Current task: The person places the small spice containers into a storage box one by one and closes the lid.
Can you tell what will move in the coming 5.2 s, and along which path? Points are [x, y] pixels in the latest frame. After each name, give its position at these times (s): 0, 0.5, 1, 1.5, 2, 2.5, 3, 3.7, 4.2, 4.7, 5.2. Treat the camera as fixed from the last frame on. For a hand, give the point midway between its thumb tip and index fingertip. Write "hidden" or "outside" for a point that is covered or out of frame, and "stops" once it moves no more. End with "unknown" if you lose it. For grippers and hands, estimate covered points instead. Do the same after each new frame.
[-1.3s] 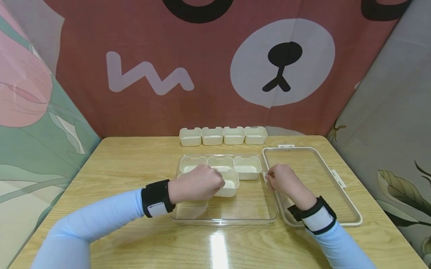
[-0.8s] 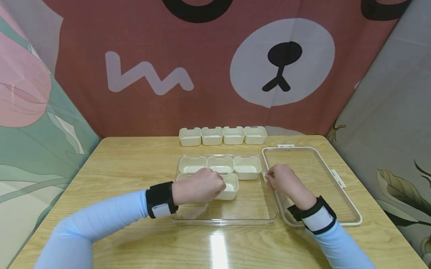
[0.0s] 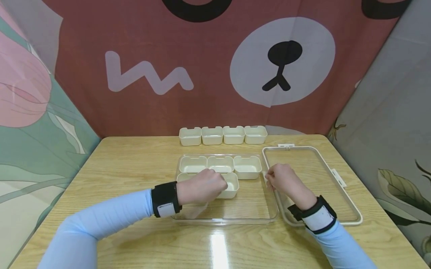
left hand: [217, 190] [219, 189] [218, 189] [218, 190] [218, 189] [219, 189] [220, 190] [217, 187] [209, 163] [196, 148] [187, 140]

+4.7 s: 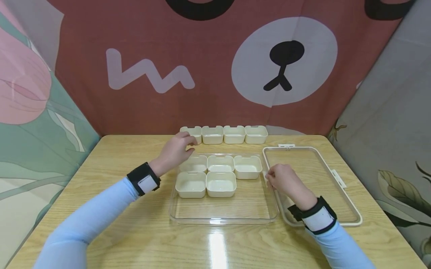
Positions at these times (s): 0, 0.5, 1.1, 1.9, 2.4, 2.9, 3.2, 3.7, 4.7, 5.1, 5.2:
left hand: [197, 148] [188, 139] [188, 136] [188, 137] [188, 137] [188, 137] [187, 135] [186, 134] [184, 137] [189, 144] [190, 146]

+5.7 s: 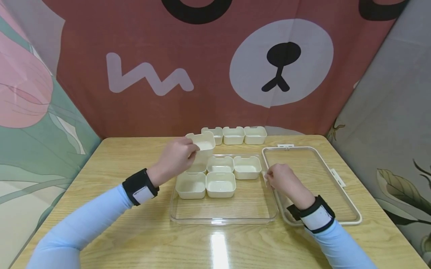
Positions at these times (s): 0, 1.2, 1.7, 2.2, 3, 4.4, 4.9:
small cream plastic container: [201, 145] [220, 158] [233, 163] [245, 168] [254, 176] [253, 184] [252, 184]
left hand: [198, 152] [214, 167] [226, 172] [235, 177] [246, 183] [246, 189] [245, 191]

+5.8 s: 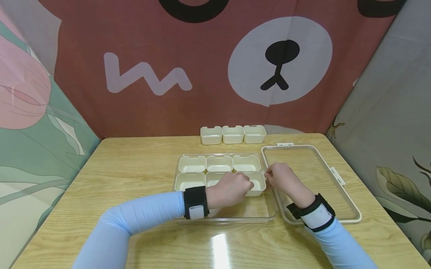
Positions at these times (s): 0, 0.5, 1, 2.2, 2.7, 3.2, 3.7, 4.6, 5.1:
left hand: [245, 190] [245, 189] [245, 189] [249, 190] [245, 182] [239, 170] [234, 160] [220, 141] [214, 135]

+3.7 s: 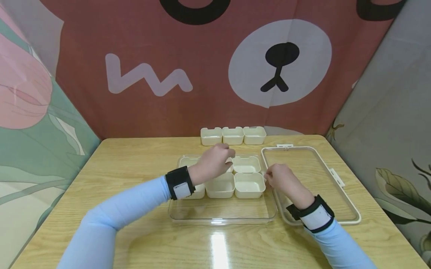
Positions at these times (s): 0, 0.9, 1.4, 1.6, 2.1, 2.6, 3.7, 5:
left hand: [234, 161] [220, 142] [214, 136] [212, 134] [209, 134] [209, 137] [211, 132] [210, 137]

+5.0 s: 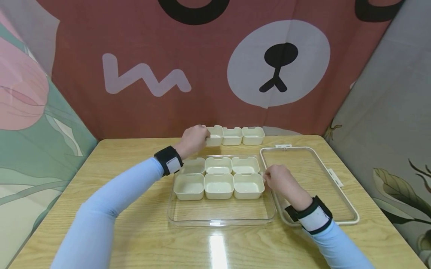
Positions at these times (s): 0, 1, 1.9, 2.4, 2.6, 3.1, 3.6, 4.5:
small cream plastic container: [212, 136] [209, 145] [198, 157] [196, 170] [196, 176] [195, 186] [193, 196] [192, 204]
left hand: [209, 138] [200, 151] [191, 165] [187, 181] [188, 186] [188, 196] [184, 208] [184, 218]

